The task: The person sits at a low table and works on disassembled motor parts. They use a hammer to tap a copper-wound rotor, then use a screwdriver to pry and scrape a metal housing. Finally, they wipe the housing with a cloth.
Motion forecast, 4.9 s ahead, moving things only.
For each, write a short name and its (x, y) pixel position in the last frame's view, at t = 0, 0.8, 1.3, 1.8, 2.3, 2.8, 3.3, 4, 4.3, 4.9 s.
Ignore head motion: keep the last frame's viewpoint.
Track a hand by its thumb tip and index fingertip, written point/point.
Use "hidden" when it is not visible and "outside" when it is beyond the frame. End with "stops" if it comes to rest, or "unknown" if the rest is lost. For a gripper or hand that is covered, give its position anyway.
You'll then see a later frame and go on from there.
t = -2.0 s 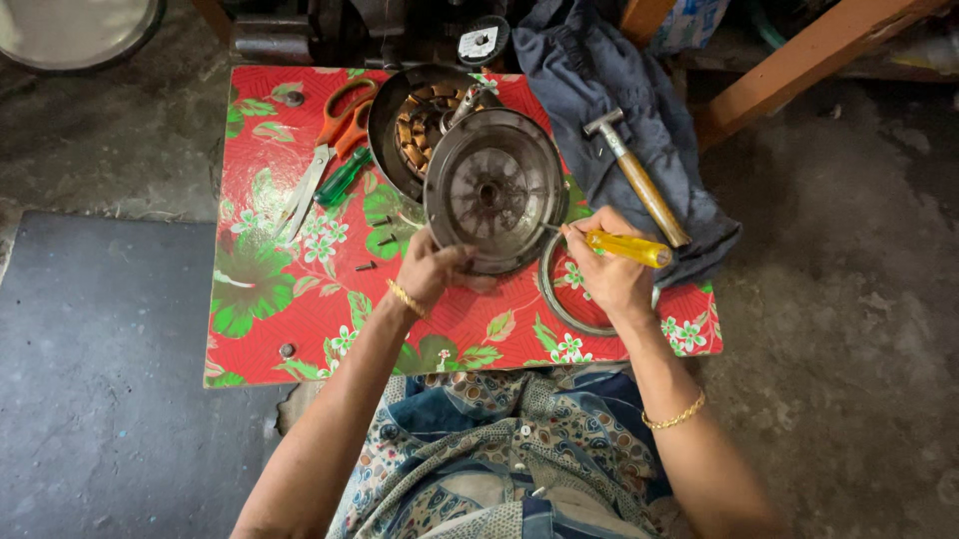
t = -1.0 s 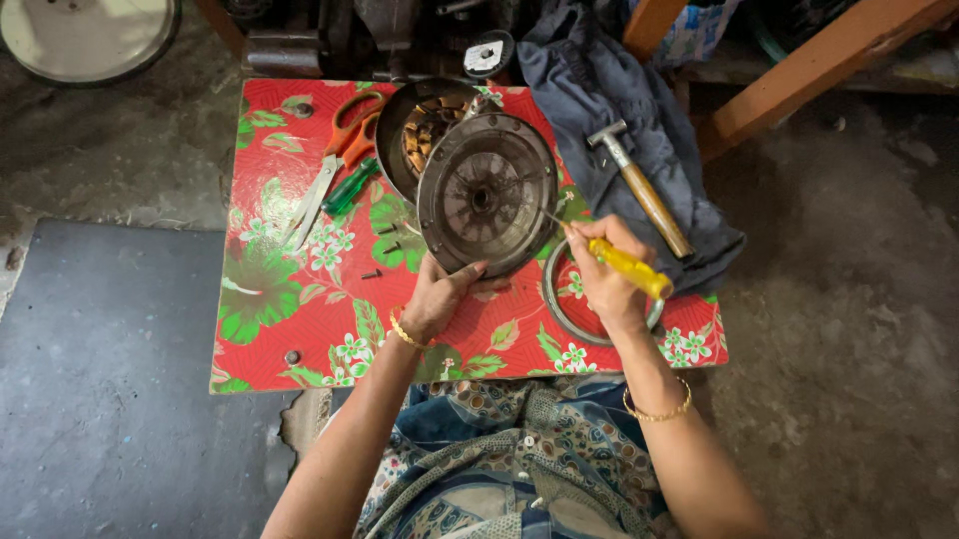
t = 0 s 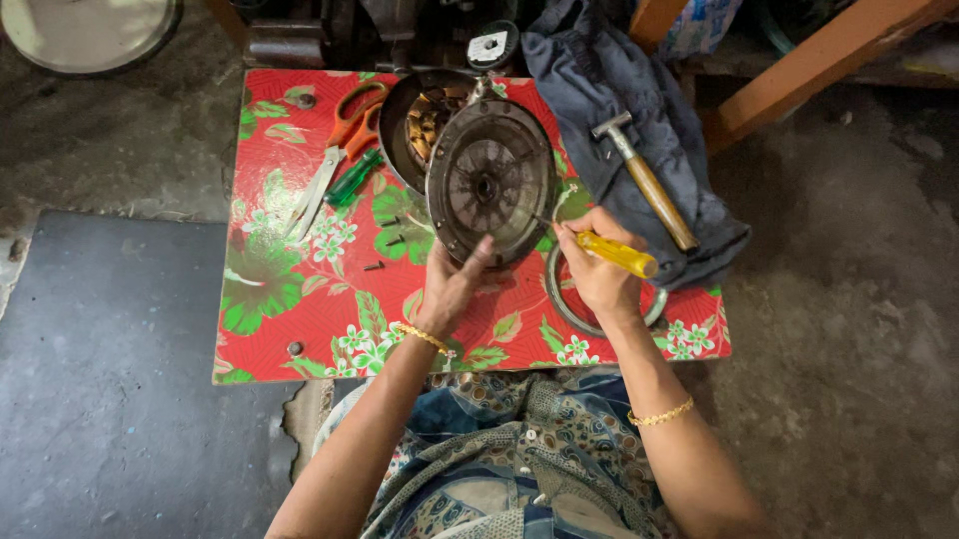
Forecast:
round metal motor housing cover: (490, 186) (489, 181) (460, 186) (461, 187) (461, 186) (439, 205) (436, 211) (471, 206) (491, 210) (490, 215)
yellow-handled screwdriver: (602, 249) (589, 285) (551, 258) (538, 198) (667, 191) (461, 295) stops
wooden-handled hammer: (647, 181) (647, 181) (647, 181) (647, 181) (647, 181) (647, 181) (603, 162) (543, 134) (543, 134) hidden
blue-grey cloth: (635, 145) (635, 145) (635, 145) (635, 145) (635, 145) (635, 145) (635, 145) (618, 133) (627, 129) (642, 161)
left hand: (486, 243)/(477, 228) (478, 248)/(475, 230) (452, 261)/(455, 242) (454, 259)/(450, 239) (449, 254)/(448, 232) (417, 269)/(417, 249) (413, 276)/(422, 259) (423, 247)/(433, 238) (426, 234)/(451, 244) (475, 250)/(459, 221)
right hand: (558, 228)/(572, 233) (549, 251)/(557, 259) (552, 231)/(557, 225) (579, 202)/(576, 187) (616, 181)/(628, 179) (581, 210)/(565, 187) (603, 187)/(618, 169) (676, 159)/(694, 163) (670, 149)/(676, 163) (570, 227)/(569, 211)

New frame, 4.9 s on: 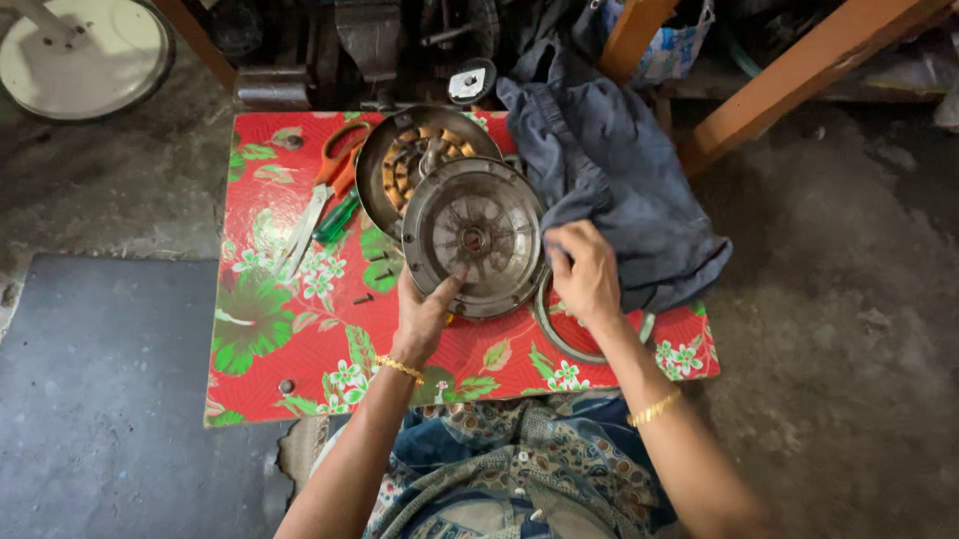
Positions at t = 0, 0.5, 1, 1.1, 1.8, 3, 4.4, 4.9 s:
round metal motor housing cover: (474, 238) (477, 234) (478, 235) (478, 236) (478, 236) (480, 227) (488, 228) (509, 279)
left hand: (460, 272)/(444, 245) (457, 276)/(449, 259) (456, 276)/(448, 259) (456, 277)/(451, 261) (452, 276)/(449, 259) (477, 274)/(467, 259) (476, 273)/(462, 253) (475, 255)/(477, 249)
right hand: (552, 247)/(550, 232) (540, 188)/(532, 178) (550, 187)/(538, 179) (554, 204)/(544, 196) (566, 236)/(556, 227) (568, 268)/(553, 244) (582, 259)/(570, 246) (585, 216)/(573, 204)

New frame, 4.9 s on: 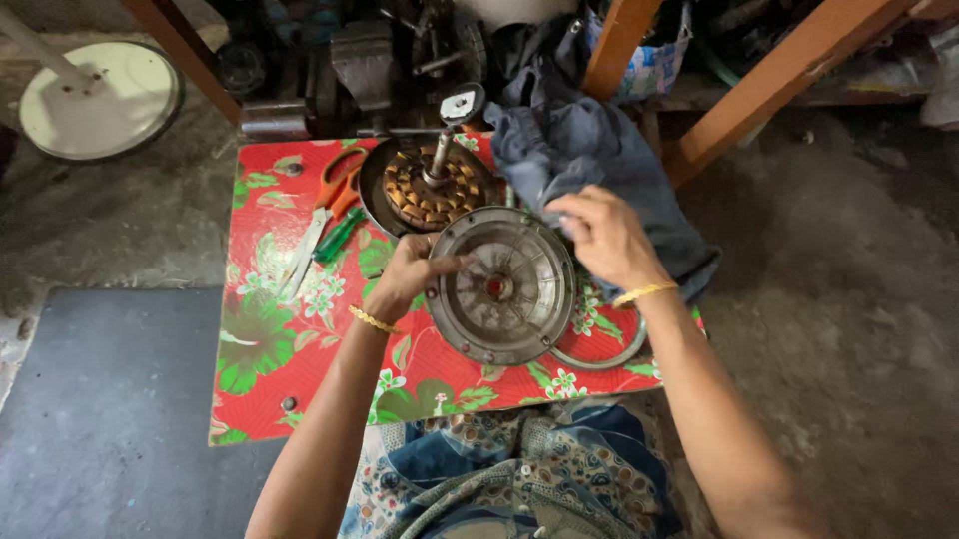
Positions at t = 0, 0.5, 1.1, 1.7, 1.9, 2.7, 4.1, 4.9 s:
round metal motor housing cover: (499, 284) (498, 275) (491, 261) (497, 265) (494, 263) (500, 276) (515, 276) (520, 279)
left hand: (464, 263)/(466, 257) (471, 272)/(418, 257) (450, 269)/(413, 250) (455, 272)/(412, 253) (451, 271)/(411, 253) (459, 264)/(449, 230) (478, 282)/(454, 244) (487, 275)/(468, 235)
right hand: (568, 220)/(556, 209) (569, 233)/(561, 218) (563, 225)/(549, 214) (570, 223)/(554, 213) (571, 237)/(554, 226) (612, 209)/(607, 196) (584, 258)/(570, 236) (553, 220)/(560, 213)

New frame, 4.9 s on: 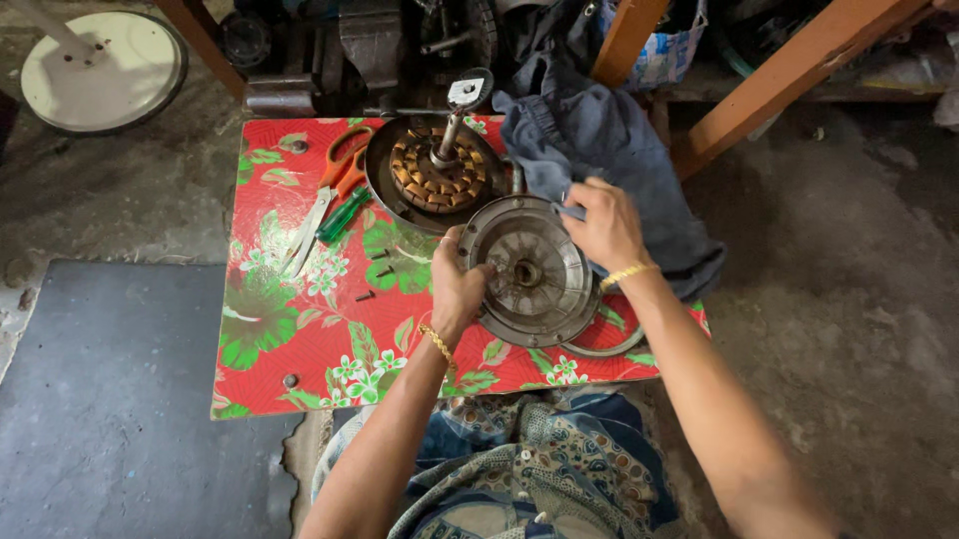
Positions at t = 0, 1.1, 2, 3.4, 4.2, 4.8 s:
round metal motor housing cover: (527, 271) (507, 240) stops
blue-grey cloth: (602, 168) (587, 188) (580, 174) (597, 183) (594, 178) (603, 184)
left hand: (494, 265)/(476, 225) (448, 243)/(457, 227) (447, 243)/(459, 242) (443, 238)/(454, 247) stops
right hand: (562, 212)/(570, 205) (484, 218)/(486, 195) (594, 236)/(567, 234) (552, 269)/(534, 259) (621, 205)/(632, 217) (678, 236)/(727, 232)

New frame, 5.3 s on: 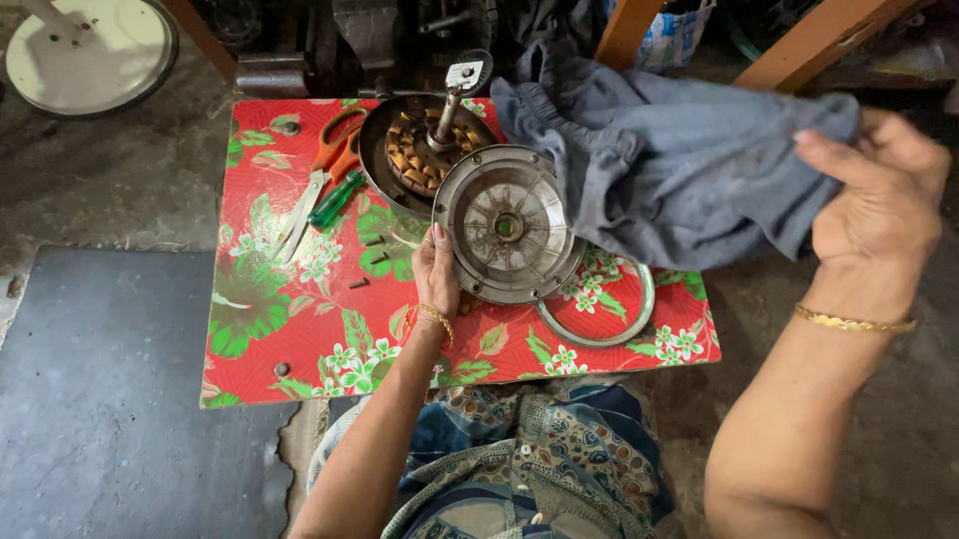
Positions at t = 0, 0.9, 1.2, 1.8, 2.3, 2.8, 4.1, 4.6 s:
blue-grey cloth: (659, 162) (590, 144) (590, 149) (589, 146) (591, 150) (589, 147) (599, 165) (599, 148)
left hand: (440, 228)/(457, 236) (443, 225)/(461, 228) (475, 249)/(465, 224) (470, 247)/(464, 226) (467, 247)/(465, 226) (467, 246)/(467, 229) (470, 237)/(467, 223) (477, 251)/(477, 232)
right hand: (815, 147)/(846, 122) (554, 202)/(527, 184) (539, 221)/(509, 200) (532, 209)/(504, 192) (550, 230)/(546, 221) (561, 223)/(552, 218) (577, 279)/(558, 285) (608, 252)/(592, 250)

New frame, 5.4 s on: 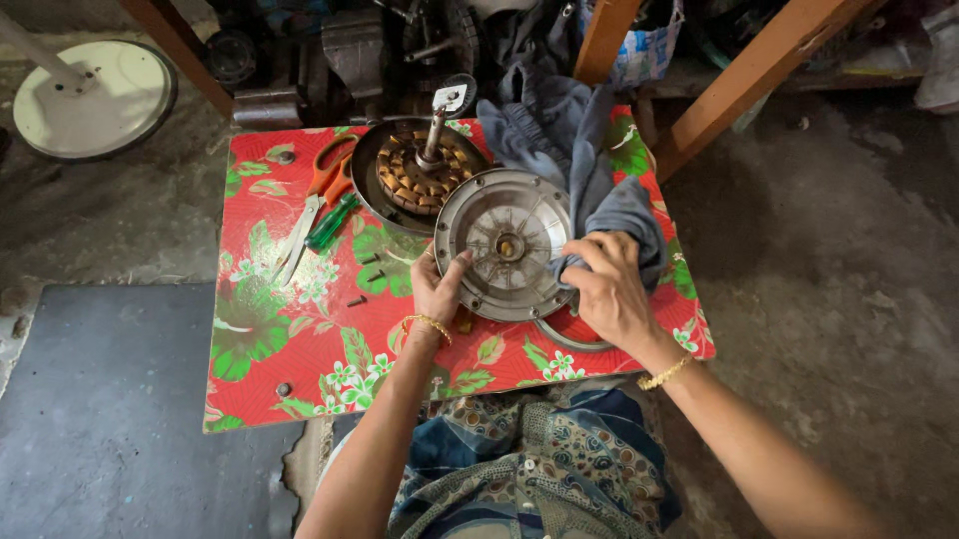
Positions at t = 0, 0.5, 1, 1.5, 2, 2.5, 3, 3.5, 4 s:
blue-grey cloth: (578, 165) (578, 160) (567, 145) (569, 151) (563, 162) (558, 180) (559, 177) (563, 176) (570, 175)
left hand: (466, 254)/(463, 239) (481, 260)/(459, 232) (443, 246)/(450, 230) (443, 246)/(446, 222) (444, 245)/(448, 223) (440, 243)/(448, 222) (441, 243)/(450, 223) stops
right hand: (583, 280)/(569, 276) (585, 250)/(577, 234) (559, 224)/(548, 206) (573, 258)/(573, 235) (489, 235)/(476, 223) (507, 288)/(483, 289) (480, 245)/(463, 244) (566, 295)/(546, 307) (495, 250)/(493, 223)

